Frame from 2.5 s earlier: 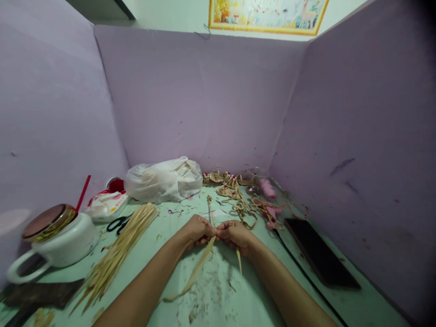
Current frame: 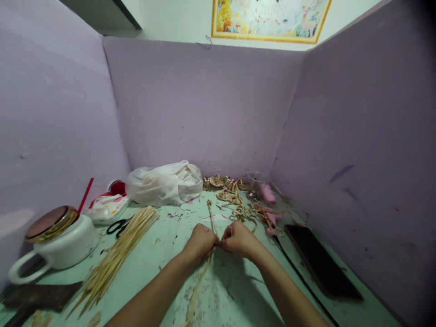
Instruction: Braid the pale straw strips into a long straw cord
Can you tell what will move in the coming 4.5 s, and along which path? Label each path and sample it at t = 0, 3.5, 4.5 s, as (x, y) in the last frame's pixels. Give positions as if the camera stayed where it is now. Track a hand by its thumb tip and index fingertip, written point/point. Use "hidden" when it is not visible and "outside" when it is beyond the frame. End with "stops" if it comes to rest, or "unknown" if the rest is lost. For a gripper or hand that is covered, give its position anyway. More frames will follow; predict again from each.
pale straw strip: hidden (224, 225) (234, 290)
right hand: (225, 247)/(224, 251) (192, 191)/(195, 192) (222, 243)/(220, 247)

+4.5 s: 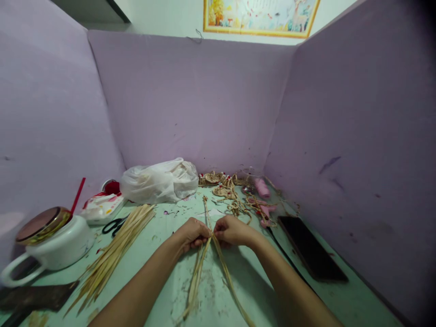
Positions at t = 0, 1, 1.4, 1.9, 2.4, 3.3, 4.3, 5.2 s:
pale straw strip: (229, 279) (238, 274) (232, 275) (217, 266) (217, 272) (236, 281) hidden hidden
left hand: (210, 235)/(208, 238) (213, 235)/(208, 240) (209, 239)/(210, 241) (204, 242)/(204, 244) unknown

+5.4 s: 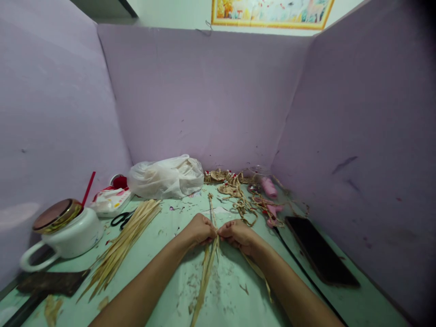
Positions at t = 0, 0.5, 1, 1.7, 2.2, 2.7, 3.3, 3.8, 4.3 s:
left hand: (213, 237)/(215, 238) (221, 245)/(221, 240) (227, 250)/(224, 253) (216, 241)/(217, 245) (216, 241)/(215, 243) (215, 240)/(212, 242) (212, 244)/(213, 246) (212, 246)/(212, 250) (222, 254)/(221, 255)
right hand: (220, 235)/(222, 238) (223, 236)/(222, 233) (222, 237)/(222, 237) (221, 241)/(219, 244) (223, 243)/(223, 247) (226, 226)/(227, 230) (218, 239)/(218, 243) (218, 240)/(217, 242) (219, 240)/(221, 243)

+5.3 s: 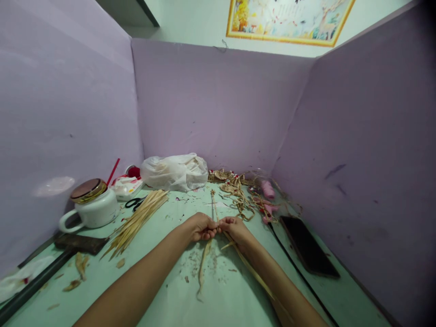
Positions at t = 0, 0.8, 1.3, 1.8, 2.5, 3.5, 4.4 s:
right hand: (218, 226)/(218, 229) (220, 226)/(221, 230) (222, 230)/(221, 235) (221, 222)/(223, 227) (215, 232)/(212, 233) (217, 228)/(217, 231) (220, 234)/(220, 239)

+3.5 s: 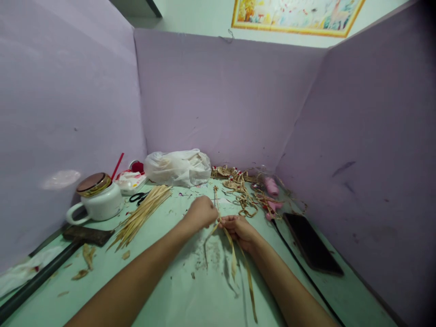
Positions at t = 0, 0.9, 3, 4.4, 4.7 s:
left hand: (214, 213)/(214, 218) (219, 227)/(217, 227) (217, 230)/(213, 230) (212, 232)/(211, 234) (224, 246)/(225, 240)

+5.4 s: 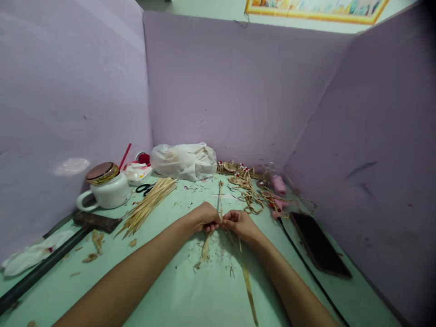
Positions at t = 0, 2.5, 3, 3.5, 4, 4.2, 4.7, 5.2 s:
pale straw strip: hidden (227, 199) (256, 247) (258, 242) (258, 243) (257, 247) (254, 258) (231, 262)
right hand: (222, 223)/(223, 223) (205, 192)/(203, 191) (236, 215)/(233, 217) (234, 216)/(230, 217) (232, 222)/(226, 222) (232, 223)/(226, 224) (228, 225)/(224, 229) (227, 224)/(226, 227)

